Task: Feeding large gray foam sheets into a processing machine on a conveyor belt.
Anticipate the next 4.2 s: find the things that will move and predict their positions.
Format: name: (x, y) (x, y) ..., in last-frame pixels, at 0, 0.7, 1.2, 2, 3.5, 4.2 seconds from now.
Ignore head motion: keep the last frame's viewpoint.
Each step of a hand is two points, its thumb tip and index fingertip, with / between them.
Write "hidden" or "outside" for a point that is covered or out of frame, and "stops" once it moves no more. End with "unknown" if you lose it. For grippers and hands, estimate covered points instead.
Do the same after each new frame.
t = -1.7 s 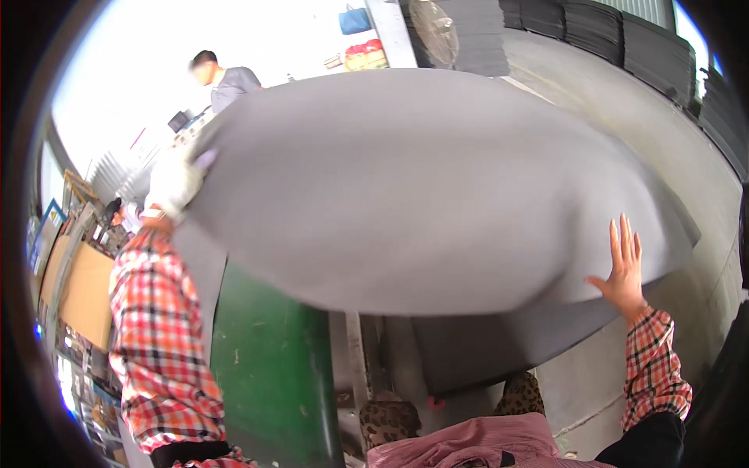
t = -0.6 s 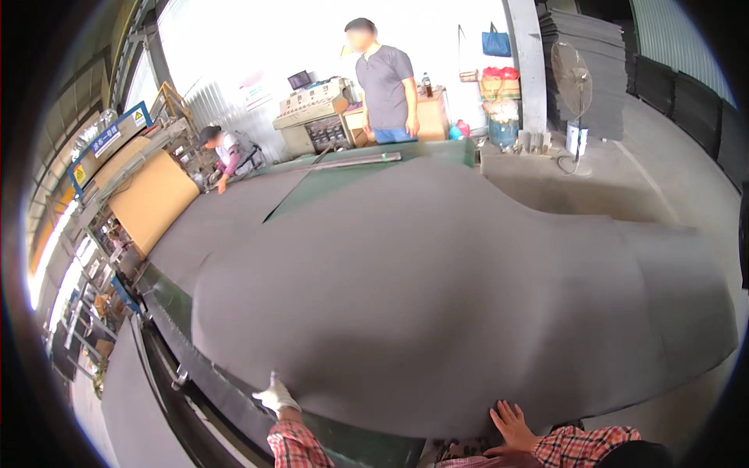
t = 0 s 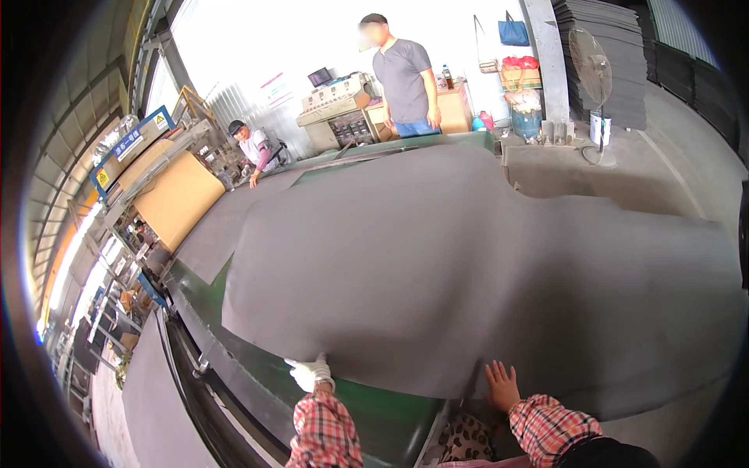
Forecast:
gray foam sheet: (433, 281) (448, 289) (226, 228) stops
gray foam sheet: (691, 304) (691, 304) (691, 304) (616, 305) (486, 203) (410, 262)
left hand: (324, 357)/(287, 360) (359, 326)/(345, 304) (512, 441)/(519, 427) (508, 417)/(506, 424) (207, 262)/(199, 257) (328, 351)/(334, 353)
right hand: (487, 392)/(492, 365) (594, 386)/(615, 366) (564, 431)/(563, 410) (559, 412)/(560, 409) (645, 317)/(640, 314) (503, 389)/(486, 380)

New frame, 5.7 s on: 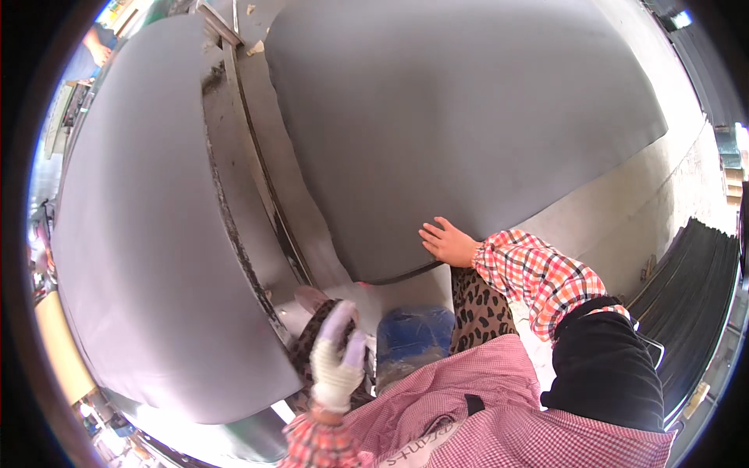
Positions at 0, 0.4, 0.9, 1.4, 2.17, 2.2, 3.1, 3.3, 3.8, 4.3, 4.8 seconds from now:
gray foam sheet: (456, 129) (445, 121) (460, 85) outside (147, 232) (146, 241) (210, 245) (181, 260) (83, 296) stops
gray foam sheet: hidden hidden hidden hidden hidden hidden hidden hidden hidden (524, 217) (586, 197)
left hand: (361, 336)/(349, 308) (351, 277)/(366, 297) (283, 174)/(305, 166) unknown
right hand: (438, 254)/(427, 242) (438, 257)/(437, 250) (512, 236)/(514, 232) unknown

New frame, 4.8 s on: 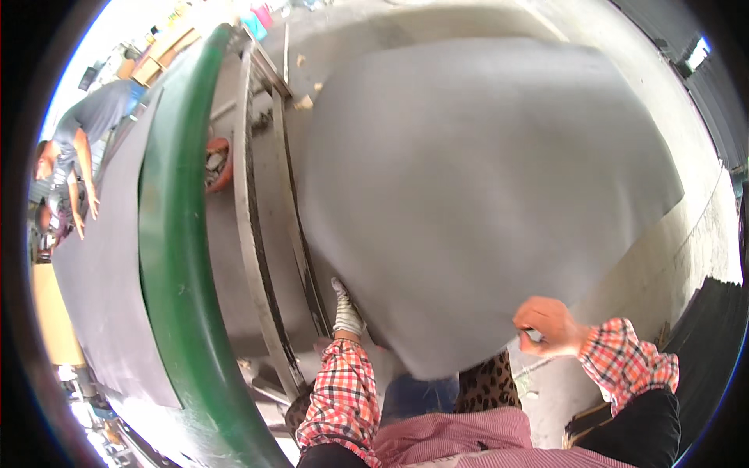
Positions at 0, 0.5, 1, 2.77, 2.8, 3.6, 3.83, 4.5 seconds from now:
gray foam sheet: (480, 193) (486, 157) (186, 100) (229, 266) stops
gray foam sheet: hidden hidden (461, 218) (461, 218) (461, 218) (468, 208) (482, 165) (236, 146)
left hand: (332, 280)/(354, 277) (305, 21)/(302, 27) unknown
right hand: (525, 332)/(527, 327) (553, 306)/(559, 301) (160, 415)/(150, 406) (433, 333)/(430, 325) (432, 333)/(429, 326) (482, 349)/(484, 348) (502, 308)/(524, 262) (368, 213)/(355, 187)

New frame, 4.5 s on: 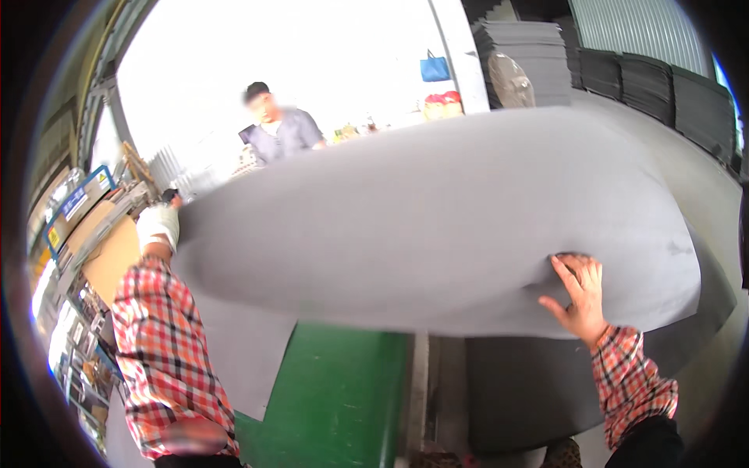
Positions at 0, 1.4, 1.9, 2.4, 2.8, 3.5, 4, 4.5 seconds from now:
gray foam sheet: (439, 222) (471, 350) stops
gray foam sheet: (538, 386) (538, 386) (628, 336) (640, 317) (653, 301) (486, 230) (401, 301) (309, 358)
left hand: (172, 210)/(169, 209) outside outside (486, 416)/(480, 407) (557, 384)/(545, 372) (275, 59)/(287, 50) (209, 350)/(181, 329) (221, 433)/(221, 435)
right hand: (551, 297)/(557, 257) (556, 453)/(556, 431) (557, 451)/(556, 447) (606, 423)/(606, 417) (643, 411)/(642, 405) (485, 378)/(487, 337) (464, 413)/(454, 403) outside/(356, 460)

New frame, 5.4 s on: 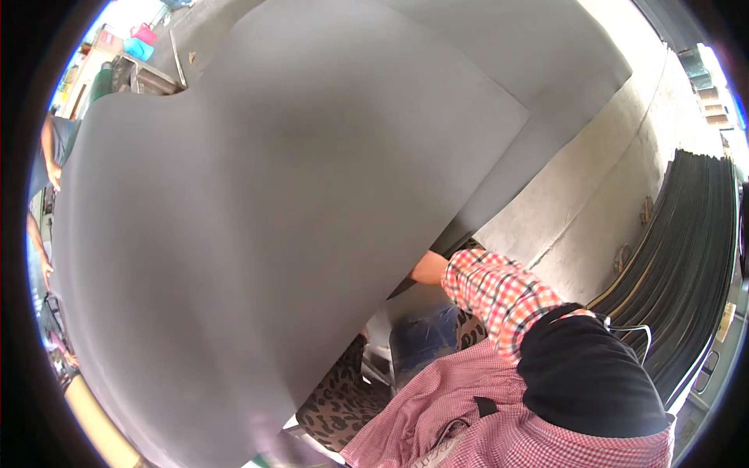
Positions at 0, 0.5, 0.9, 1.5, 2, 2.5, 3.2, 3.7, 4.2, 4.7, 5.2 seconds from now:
gray foam sheet: (550, 76) (514, 80) (503, 52) (435, 78) outside (87, 125) (190, 190) (223, 204) (263, 191) stops
gray foam sheet: hidden hidden hidden hidden (376, 202) (376, 202) (376, 202) (376, 202) (376, 202) (376, 202) (431, 125)
left hand: (300, 435)/(266, 417) (362, 368)/(356, 355) (336, 278)/(328, 273) (362, 240)/(328, 216) unknown
right hand: (407, 270)/(395, 259) (407, 278)/(402, 271) (464, 262)/(459, 250) (519, 182)/(507, 188) (544, 59)/(519, 48) unknown

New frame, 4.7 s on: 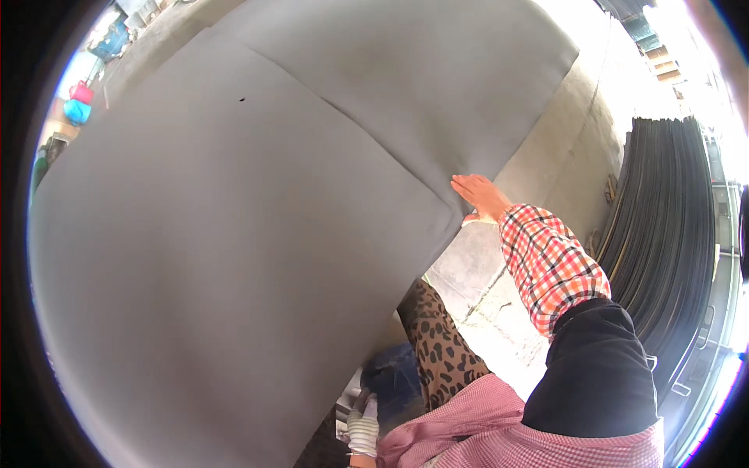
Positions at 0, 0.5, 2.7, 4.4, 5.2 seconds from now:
gray foam sheet: (433, 82) (376, 156) (283, 58) (178, 384) (140, 415)
gray foam sheet: hidden hidden (324, 285) (324, 285) (388, 126)
left hand: (374, 399)/(366, 390) (347, 354)/(350, 350) unknown
right hand: (466, 224)/(454, 184) (461, 223)/(446, 189) (502, 117)/(497, 132) (388, 342)/(379, 337) (417, 354)/(419, 351)

